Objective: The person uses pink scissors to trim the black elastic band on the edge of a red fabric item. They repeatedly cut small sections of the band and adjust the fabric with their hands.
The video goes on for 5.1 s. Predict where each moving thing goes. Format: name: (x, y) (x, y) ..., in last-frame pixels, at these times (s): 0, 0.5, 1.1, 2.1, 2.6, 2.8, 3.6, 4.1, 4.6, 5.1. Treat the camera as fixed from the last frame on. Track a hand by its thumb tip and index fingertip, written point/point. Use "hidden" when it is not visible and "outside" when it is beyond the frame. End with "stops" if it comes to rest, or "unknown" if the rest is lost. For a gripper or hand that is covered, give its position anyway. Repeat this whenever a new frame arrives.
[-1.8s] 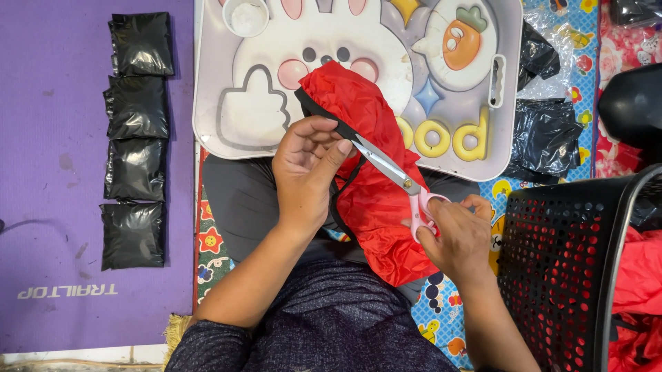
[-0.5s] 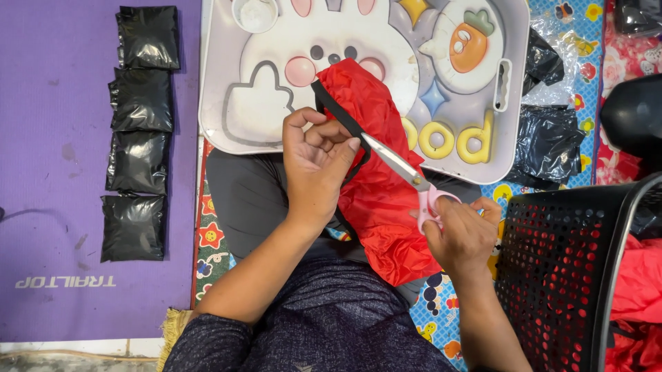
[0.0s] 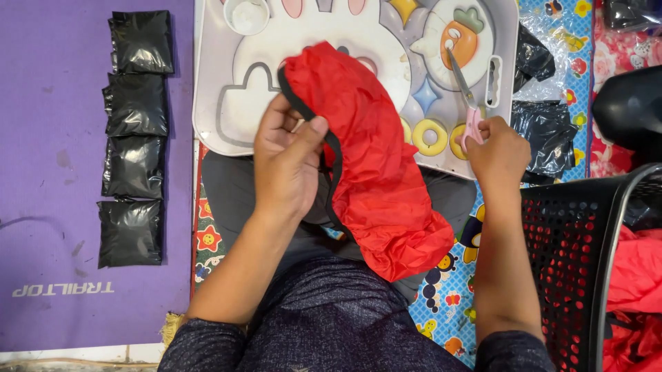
pink-handled scissors: (469, 98) (460, 80) (486, 82) stops
red fabric with black elastic edge: (368, 161) (364, 167) (386, 174) (391, 149) (389, 146) (389, 147) (384, 149) (382, 148) stops
left hand: (323, 119)/(301, 86) (335, 148)/(329, 129) (343, 136)/(345, 123) (409, 174)/(403, 159) (410, 170)/(402, 151) (414, 177)/(403, 153) (413, 179)/(404, 157) (410, 176)/(393, 150) (414, 179)/(397, 151) (412, 174)/(393, 148)
right hand: (469, 140)/(482, 131) (457, 127)/(472, 117) (427, 186)/(436, 185) (444, 181)/(450, 185) (448, 171)/(445, 174) (445, 169)/(445, 173) (439, 170)/(438, 177) (434, 171)/(431, 172) (430, 171)/(432, 174) (429, 168)/(426, 168)

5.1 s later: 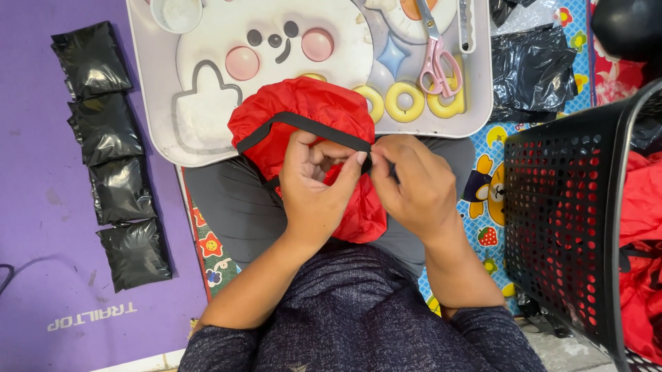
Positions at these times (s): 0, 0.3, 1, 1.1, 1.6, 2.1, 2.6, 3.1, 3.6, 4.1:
pink-handled scissors: (431, 29) (431, 29) (431, 29) (431, 29) (431, 29) (431, 29) (431, 29) (431, 29) (437, 29) (432, 55)
red fabric with black elastic edge: (319, 134) (322, 132) (322, 120) (320, 118) (317, 113) (318, 114) (315, 105) (314, 107) (311, 108) (308, 106)
left hand: (363, 156)/(337, 131) (370, 154)/(343, 128) (369, 136)/(344, 110) (364, 131)/(337, 108) (364, 127)/(337, 103) (360, 126)/(336, 102) (363, 118)/(334, 94) (353, 111)/(327, 91) (346, 104)/(325, 87) (340, 105)/(323, 89)
right hand: (377, 148)/(374, 148) (381, 141)/(382, 147) (383, 123)/(382, 127) (393, 119)/(391, 129) (379, 112)/(378, 116) (374, 108)/(370, 109) (376, 106)/(375, 103) (455, 89)/(467, 87) (444, 93)/(454, 90) (429, 123)/(437, 104)

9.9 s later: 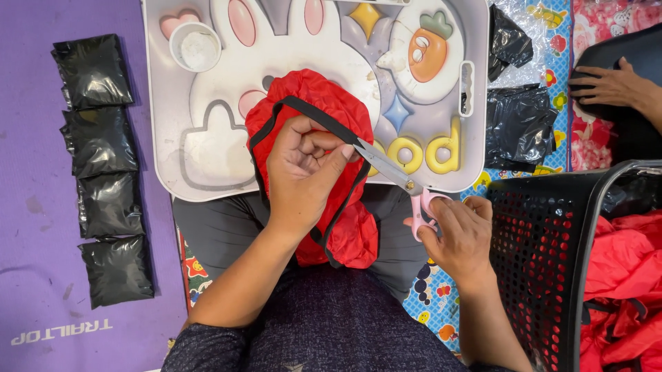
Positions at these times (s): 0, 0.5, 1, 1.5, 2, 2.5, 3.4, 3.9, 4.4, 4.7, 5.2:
left hand: (348, 148)/(331, 125) (350, 147)/(332, 124) (351, 150)/(333, 127) (351, 148)/(333, 126) (346, 143)/(327, 118) (346, 145)/(327, 117) (352, 140)/(336, 115) stops

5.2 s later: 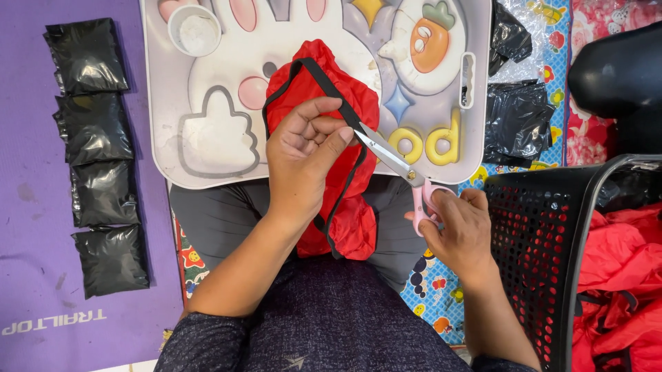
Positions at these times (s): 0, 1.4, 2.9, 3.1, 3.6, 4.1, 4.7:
left hand: (350, 131)/(338, 102) (349, 132)/(331, 102) (355, 122)/(343, 102) (355, 125)/(343, 97) (348, 121)/(341, 103) (341, 119)/(337, 105) (342, 119)/(337, 106)
right hand: (422, 209)/(428, 198) (424, 204)/(430, 195) (423, 210)/(432, 206) (425, 215)/(434, 207) (427, 216)/(434, 206) (436, 212)/(444, 208) (439, 207)/(445, 206)

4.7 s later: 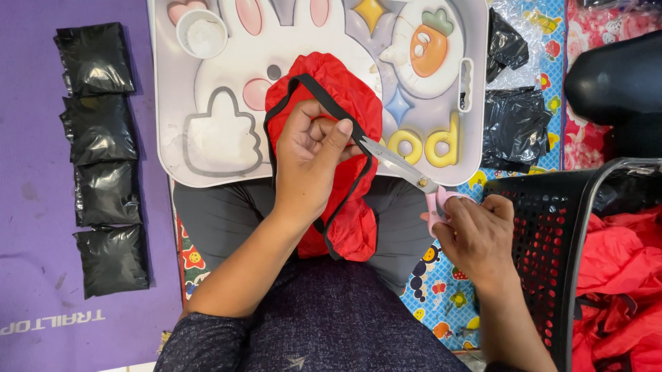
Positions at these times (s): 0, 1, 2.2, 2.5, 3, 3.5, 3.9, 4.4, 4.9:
pink-handled scissors: (423, 183) (417, 184) (431, 176) (456, 121) (428, 100) (426, 97) (433, 99) stops
red fabric with black elastic edge: (331, 149) (331, 148) (330, 148) (328, 142) (319, 137) (321, 145) (343, 155) (344, 127) (343, 111)
left hand: (345, 121)/(340, 109) (346, 124)/(340, 110) (336, 119)/(326, 105) (289, 106)/(252, 48) (321, 137)/(279, 94) (334, 125)/(323, 110) (354, 134)/(348, 127) (296, 38)/(263, 101) (360, 63)/(323, 50)
right hand: (438, 209)/(444, 208) (431, 213)/(436, 209) (434, 207)/(440, 201) (436, 171)/(450, 162) (424, 139)/(438, 138) (423, 136)/(439, 129) (386, 155)/(389, 159) (427, 176)/(438, 195) (444, 181)/(458, 192)

